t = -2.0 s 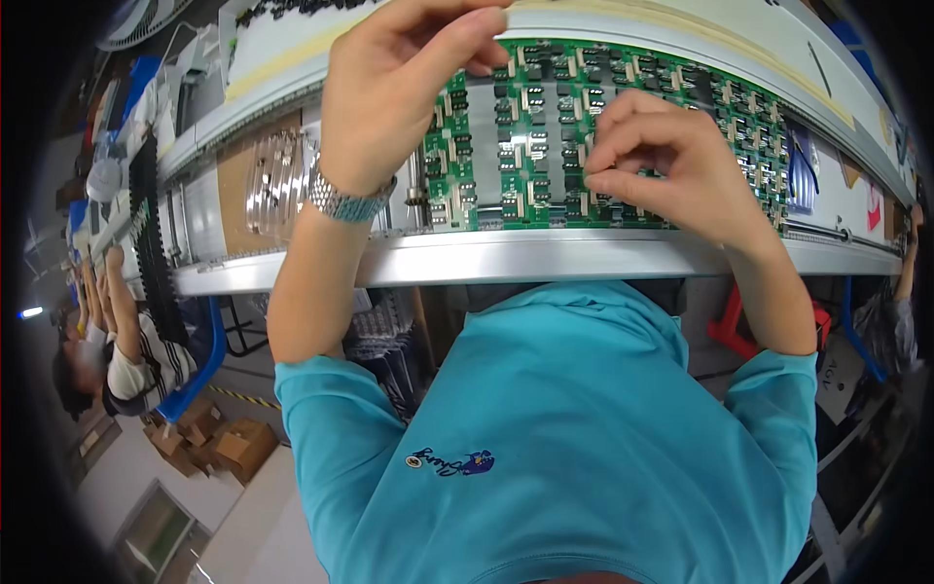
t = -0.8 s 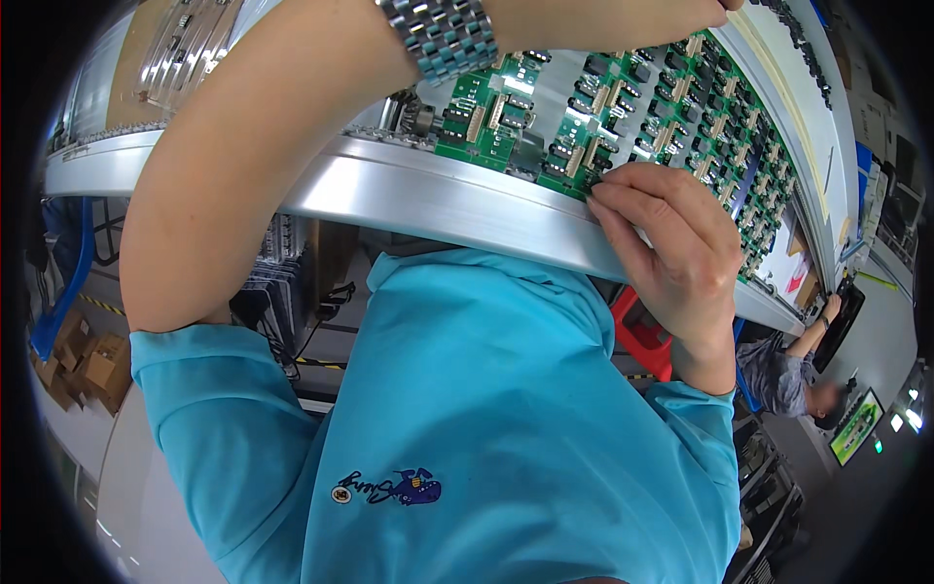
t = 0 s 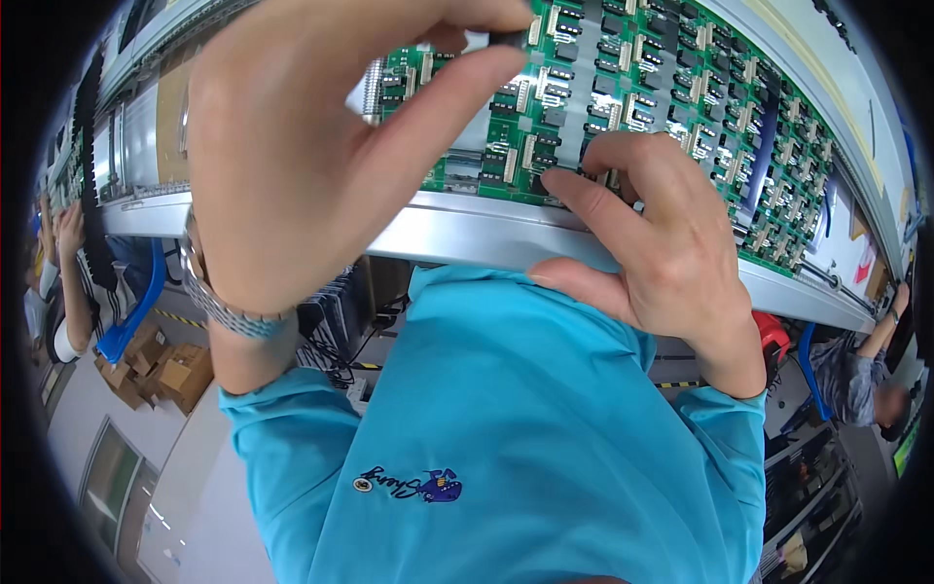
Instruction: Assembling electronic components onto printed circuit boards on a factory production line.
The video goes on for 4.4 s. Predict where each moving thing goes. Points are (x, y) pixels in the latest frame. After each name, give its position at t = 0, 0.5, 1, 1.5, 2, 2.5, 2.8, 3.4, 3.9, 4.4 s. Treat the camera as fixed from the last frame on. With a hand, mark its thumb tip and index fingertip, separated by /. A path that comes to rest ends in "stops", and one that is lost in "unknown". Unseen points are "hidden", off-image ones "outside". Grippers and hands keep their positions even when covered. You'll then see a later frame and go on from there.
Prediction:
row of green circuit boards: (671, 102) (671, 102) (671, 102) (671, 102) (671, 102) (671, 117) (674, 109) (695, 123) (729, 139) (737, 148)
small black component: (508, 38) (460, 109) (507, 135) (497, 132) (490, 134) hidden hidden hidden hidden hidden
left hand: (487, 68)/(513, 23) (437, 134)/(452, 100) (483, 140)/(500, 125) (474, 153)/(484, 138) (462, 156)/(474, 140) (470, 122)/(487, 92) (482, 76)/(488, 45) (499, 81)/(510, 45) (524, 85)/(536, 51) (521, 95)/(532, 71)
right hand: (532, 273)/(562, 183) (527, 272)/(565, 176) (607, 315)/(630, 248) (618, 318)/(634, 257) (605, 303)/(624, 258) (609, 288)/(625, 263) (613, 285)/(630, 273) (618, 304)/(630, 290) (617, 309)/(636, 301) (506, 303)/(522, 300)

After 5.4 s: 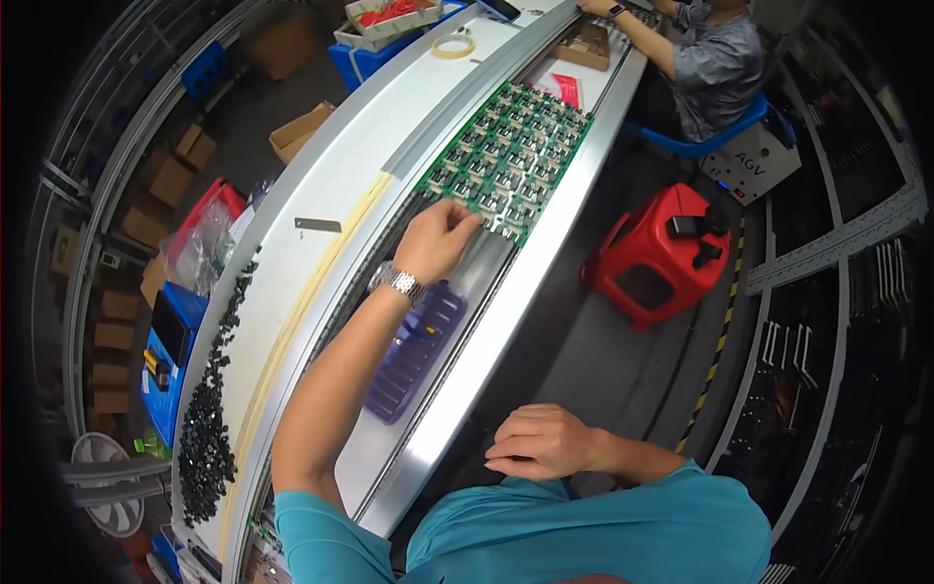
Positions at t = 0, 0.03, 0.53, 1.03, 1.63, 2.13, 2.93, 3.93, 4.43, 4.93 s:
row of green circuit boards: (506, 158) (508, 160) (530, 147) (441, 128) (441, 128) (441, 128) hidden hidden hidden hidden
green circuit board strip: (267, 533) (267, 533) (267, 533) (267, 533) (267, 533) (323, 515) (338, 457) (354, 391) stops
left hand: (474, 219)/(464, 228) (476, 216)/(465, 226) (505, 184)/(491, 196) (390, 333)/(388, 317) (299, 557)/(304, 551) (313, 541)/(315, 536) (336, 477)/(339, 474) (362, 404)/(365, 402) outside outside
right hand: (494, 458)/(496, 453) (490, 464)/(492, 460) (471, 517)/(471, 515) (531, 435)/(522, 433) (372, 468)/(358, 472) (386, 438)/(373, 436) (420, 398)/(406, 396) (429, 343)/(418, 341) (440, 294)/(443, 293) (442, 273)/(445, 267)

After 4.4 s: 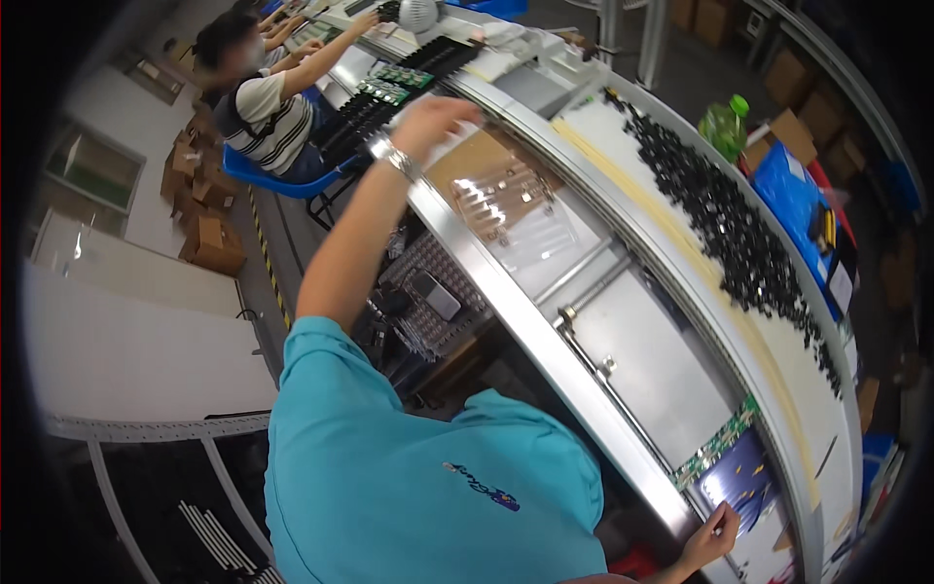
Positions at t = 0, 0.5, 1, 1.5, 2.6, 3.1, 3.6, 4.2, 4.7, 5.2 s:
green circuit board strip: (401, 79) (389, 97) (390, 95) (378, 84) (698, 406) (694, 396) (695, 404) stops
green circuit board strip: hidden (411, 82) (411, 82) (411, 82) hidden hidden (394, 83) (406, 79) (405, 78) (473, 105)
left hand: (469, 115)/(473, 122) (373, 101)/(373, 103) (380, 103)/(380, 104) (372, 93)/(375, 93) (667, 391)/(672, 387) (667, 390)/(668, 388) (425, 85)/(429, 86) (410, 58)/(414, 59) (401, 55)/(405, 55) (446, 103)/(454, 103)

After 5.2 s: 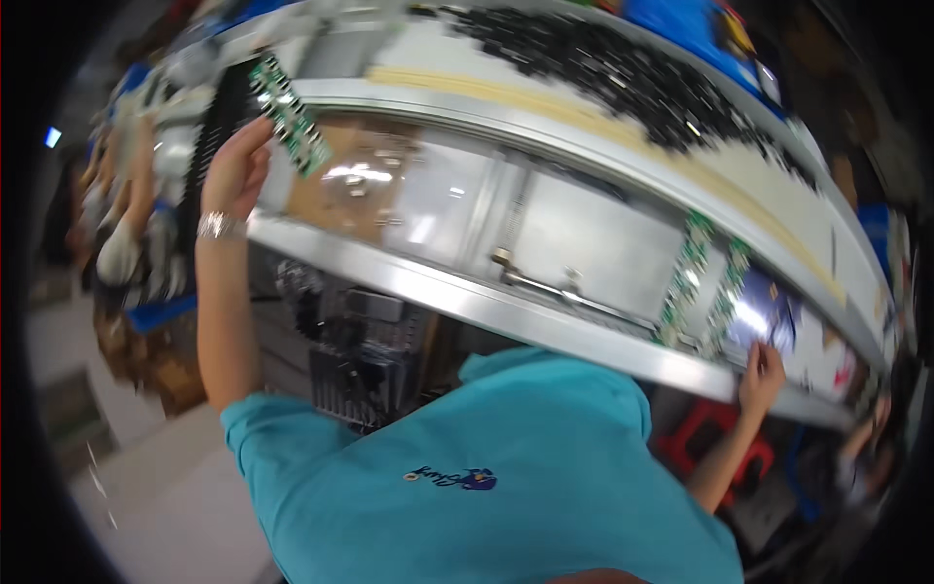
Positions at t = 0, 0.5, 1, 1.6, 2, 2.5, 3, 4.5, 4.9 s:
green circuit board strip: (287, 114) (634, 265) (637, 263) (636, 267) (639, 264) (637, 262) (626, 309) stops
small black component: hidden hidden hidden hidden hidden hidden (756, 247) (738, 267) (737, 267)
small black component: hidden hidden hidden hidden hidden hidden (661, 144) hidden (731, 239)
left hand: (255, 137)/(264, 130) (606, 255)/(607, 246) (610, 256)/(611, 251) (612, 255)/(612, 248) (613, 257)/(614, 250) (600, 251)/(601, 243) (661, 154)/(662, 140) (717, 232)/(719, 231) (716, 233)/(719, 231)
right hand: (754, 347)/(754, 344) (743, 353)/(744, 348) (764, 287)/(765, 282) (720, 151)/(721, 144) (718, 144)/(715, 141) (733, 171)/(732, 168) (757, 258)/(754, 243) (742, 277)/(742, 269) (743, 277)/(742, 269)

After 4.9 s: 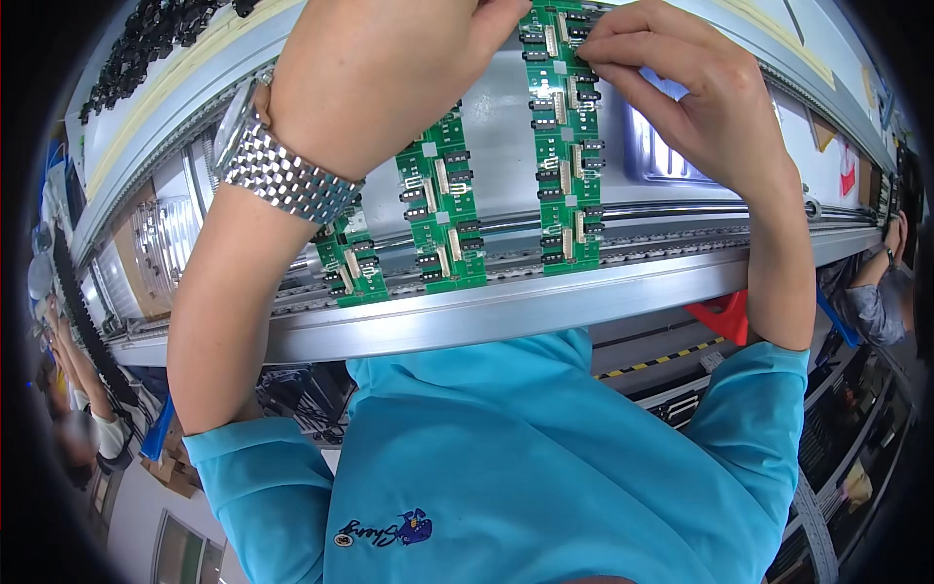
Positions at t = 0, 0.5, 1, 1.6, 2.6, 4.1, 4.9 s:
small black component: hidden hidden hidden hidden hidden (621, 82) (594, 118)
small black component: hidden hidden hidden hidden hidden (521, 13) (514, 38)
left hand: (482, 20)/(492, 12) (522, 32)/(533, 20) (506, 25)/(518, 17) outside (297, 28)/(297, 20) (483, 35)/(508, 1) (465, 78)/(473, 55)
right hand: (609, 70)/(592, 53) (624, 60)/(603, 40) (639, 66)/(624, 45) outside outside (636, 97)/(620, 85) (627, 138)/(612, 126)

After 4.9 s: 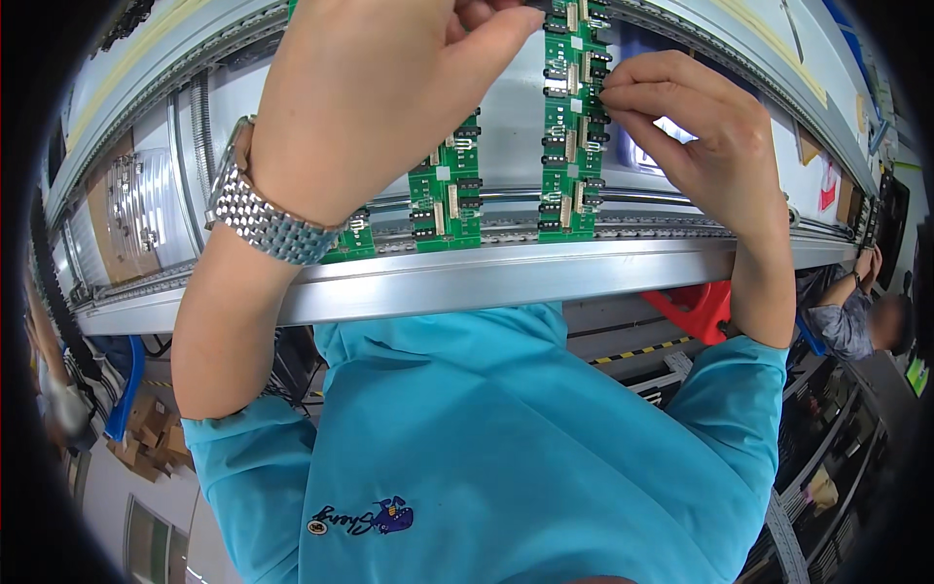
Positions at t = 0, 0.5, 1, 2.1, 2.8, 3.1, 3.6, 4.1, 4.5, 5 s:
small black component: (540, 7) (553, 25) (565, 46) hidden hidden hidden hidden hidden hidden hidden
small black component: hidden hidden hidden hidden (690, 114) (665, 164) (664, 180) (634, 170) (598, 161) (600, 152)
small black component: hidden hidden hidden hidden hidden (561, 80) (560, 115) (555, 116) hidden hidden
left hand: (485, 37)/(496, 17) (524, 41)/(543, 25) (549, 61)/(566, 43) outside outside (529, 109)/(564, 72) (530, 125)/(559, 110) (523, 119)/(542, 103) (527, 109)/(541, 96) (547, 65)/(560, 49)
right hand: (630, 119)/(619, 105) (617, 119)/(604, 104) (648, 102)/(641, 70) outside (699, 105)/(679, 105) (671, 168)/(663, 159) (666, 191)/(669, 166) (651, 195)/(646, 183) (627, 189)/(619, 177) (630, 177)/(619, 164)

